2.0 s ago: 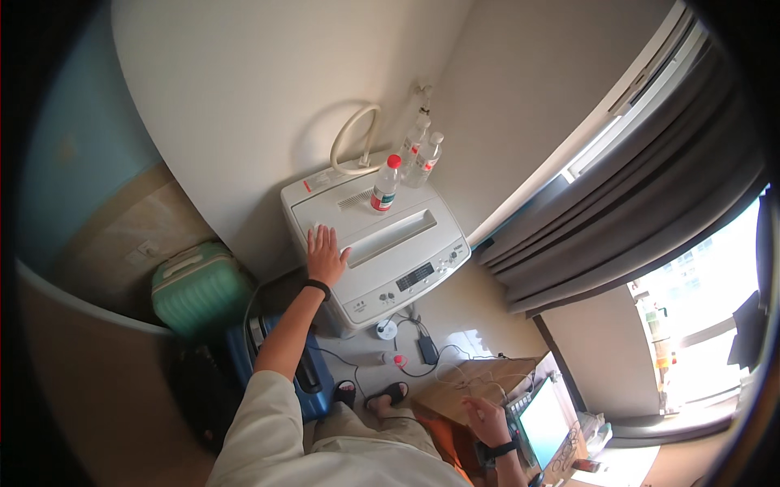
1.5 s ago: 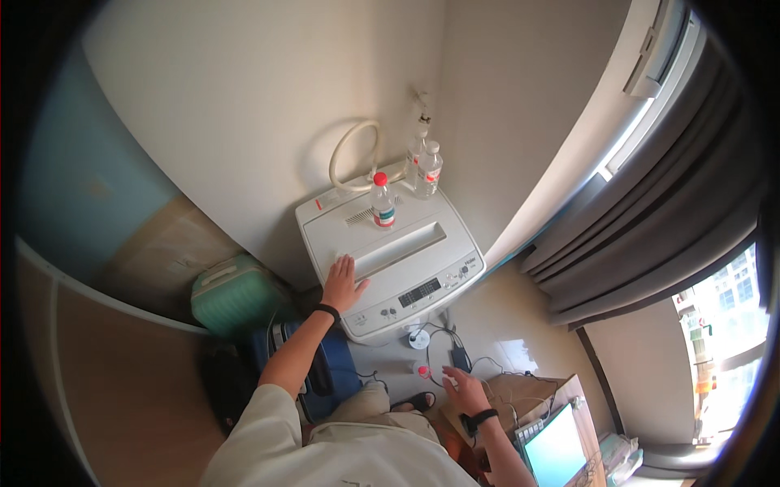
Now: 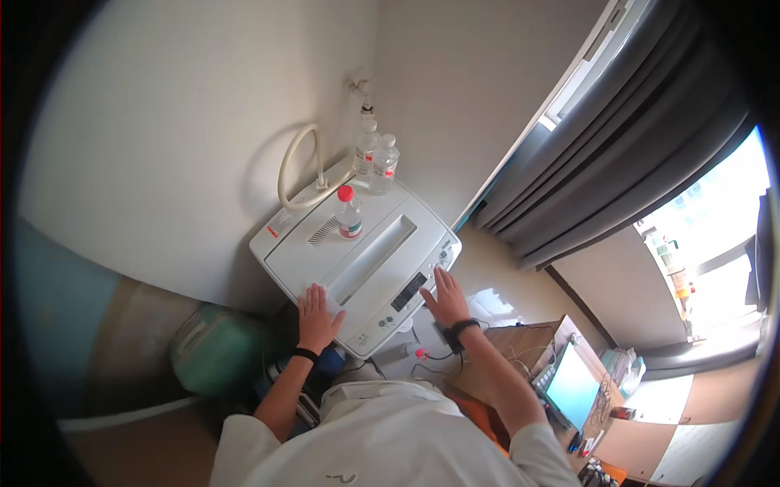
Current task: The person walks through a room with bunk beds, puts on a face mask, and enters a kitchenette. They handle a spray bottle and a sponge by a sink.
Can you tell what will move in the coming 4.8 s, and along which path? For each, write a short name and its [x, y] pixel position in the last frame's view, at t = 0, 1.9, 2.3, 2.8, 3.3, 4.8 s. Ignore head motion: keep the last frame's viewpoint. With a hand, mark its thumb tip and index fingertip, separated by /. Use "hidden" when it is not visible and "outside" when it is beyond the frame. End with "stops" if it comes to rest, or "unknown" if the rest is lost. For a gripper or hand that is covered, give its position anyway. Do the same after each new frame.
left hand: [343, 310]/[320, 285] [448, 241]/[439, 216] [446, 246]/[437, 220] [401, 263]/[387, 239] [363, 311]/[356, 287] [413, 239]/[405, 215]
right hand: [422, 288]/[437, 265] [483, 478]/[497, 482] [485, 474]/[499, 477] [503, 458]/[518, 456] [510, 437]/[526, 427] [477, 462]/[491, 462]

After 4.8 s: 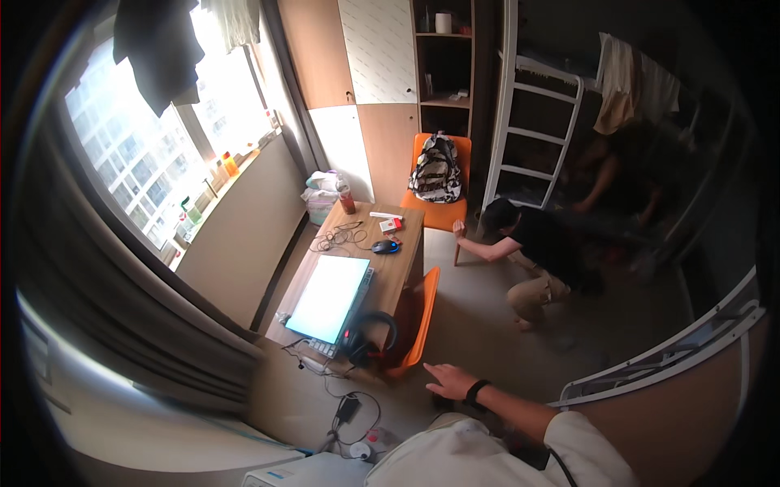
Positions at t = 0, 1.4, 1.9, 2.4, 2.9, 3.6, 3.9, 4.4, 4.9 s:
right hand: [429, 384]/[427, 362] [419, 356]/[417, 349] [431, 380]/[431, 371] [423, 381]/[423, 371] [404, 361]/[402, 355] [394, 360]/[391, 354] [398, 374]/[396, 368] [424, 394]/[424, 388] [440, 383]/[439, 376]

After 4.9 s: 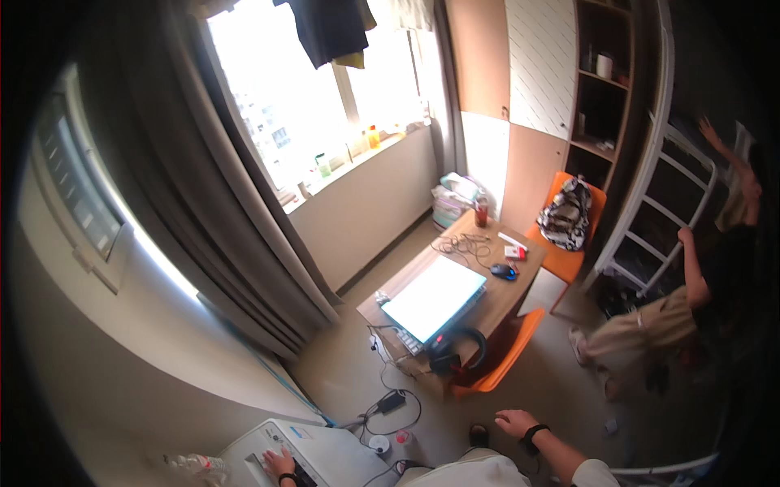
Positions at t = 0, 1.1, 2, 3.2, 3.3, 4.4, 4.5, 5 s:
crumpled white tissue: hidden outside [276, 468] outside outside [270, 455] [263, 448] hidden
left hand: [284, 446]/[266, 450] outside [297, 456]/[275, 458] outside outside [292, 450]/[272, 451] [286, 444]/[267, 443] unknown
right hand: [496, 418]/[498, 411] [467, 390]/[464, 383] [425, 415]/[423, 406] [460, 368]/[458, 364] [462, 367]/[460, 364] [443, 388]/[444, 382] [448, 393]/[449, 386] [482, 404]/[485, 396]

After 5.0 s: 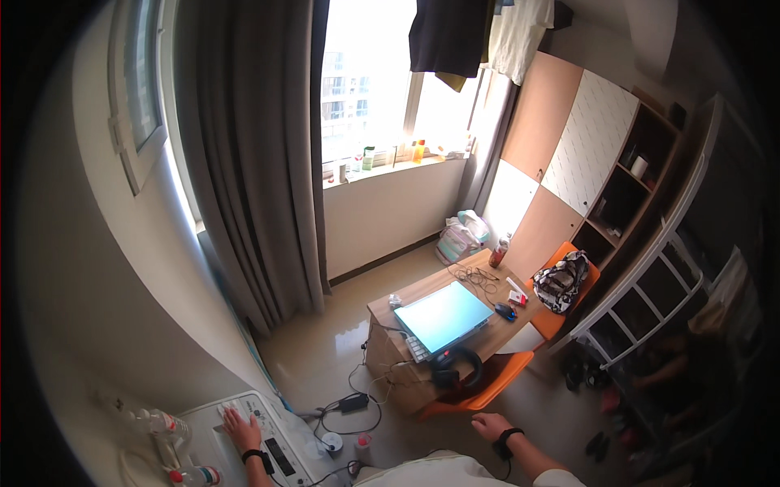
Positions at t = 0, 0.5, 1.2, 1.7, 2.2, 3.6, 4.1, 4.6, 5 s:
crumpled white tissue: hidden hidden [264, 475] [250, 443] [251, 446] [248, 443] outside [262, 477] [243, 443]
right hand: [474, 420]/[474, 415] [490, 413]/[488, 408] [491, 418]/[489, 414] [422, 403]/[419, 398] [384, 394]/[379, 395] [424, 434]/[420, 430] [445, 423]/[440, 420] [461, 428]/[457, 424] [443, 432]/[440, 429]

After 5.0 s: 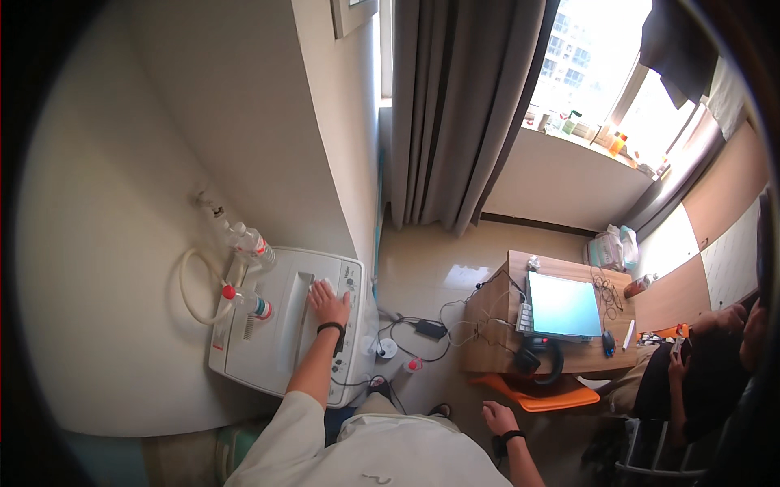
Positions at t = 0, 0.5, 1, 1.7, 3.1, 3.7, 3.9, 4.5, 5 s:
crumpled white tissue: [315, 299] [325, 255] [318, 321] [305, 314] hidden [309, 341] [314, 359] [312, 339] [314, 343]
right hand: [485, 405]/[486, 401] [488, 414]/[489, 410] [497, 394]/[496, 387] [513, 420]/[512, 414] [496, 454]/[500, 447] [494, 383]/[503, 365] [453, 372]/[453, 353] [359, 355]/[346, 332] [349, 360]/[328, 340]

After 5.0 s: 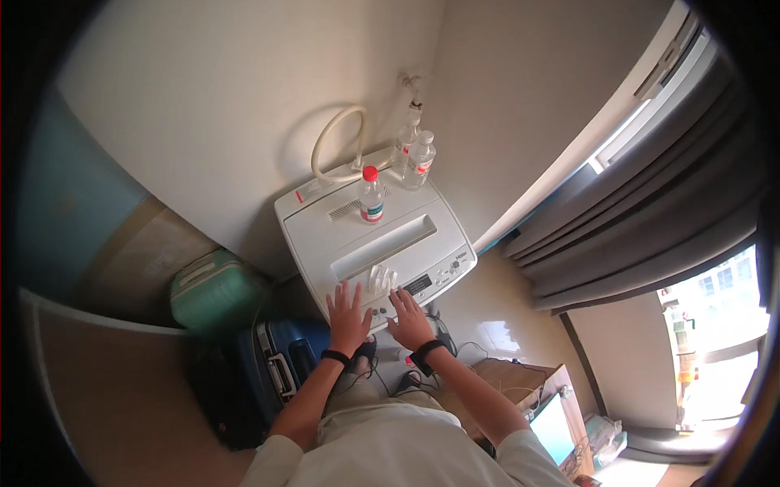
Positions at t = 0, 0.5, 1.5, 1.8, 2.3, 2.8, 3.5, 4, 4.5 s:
crumpled white tissue: [383, 279] [383, 279] [392, 262] [393, 255] [330, 282] [369, 238] [341, 277] [381, 252] [350, 280]
left hand: [367, 309]/[356, 283] [327, 343]/[308, 329] [281, 377]/[257, 374] [296, 399]/[269, 394] [296, 424]/[272, 421] [274, 439]/[252, 438] [284, 432]/[261, 428] [303, 429]/[280, 424] [317, 404]/[297, 395]
right hand: [389, 317]/[392, 287] [387, 322]/[394, 289] [377, 288]/[382, 260] [371, 280]/[378, 254] [319, 314]/[318, 285] [350, 262]/[364, 237] [338, 308]/[335, 276] [360, 279]/[372, 252] [348, 314]/[344, 284]

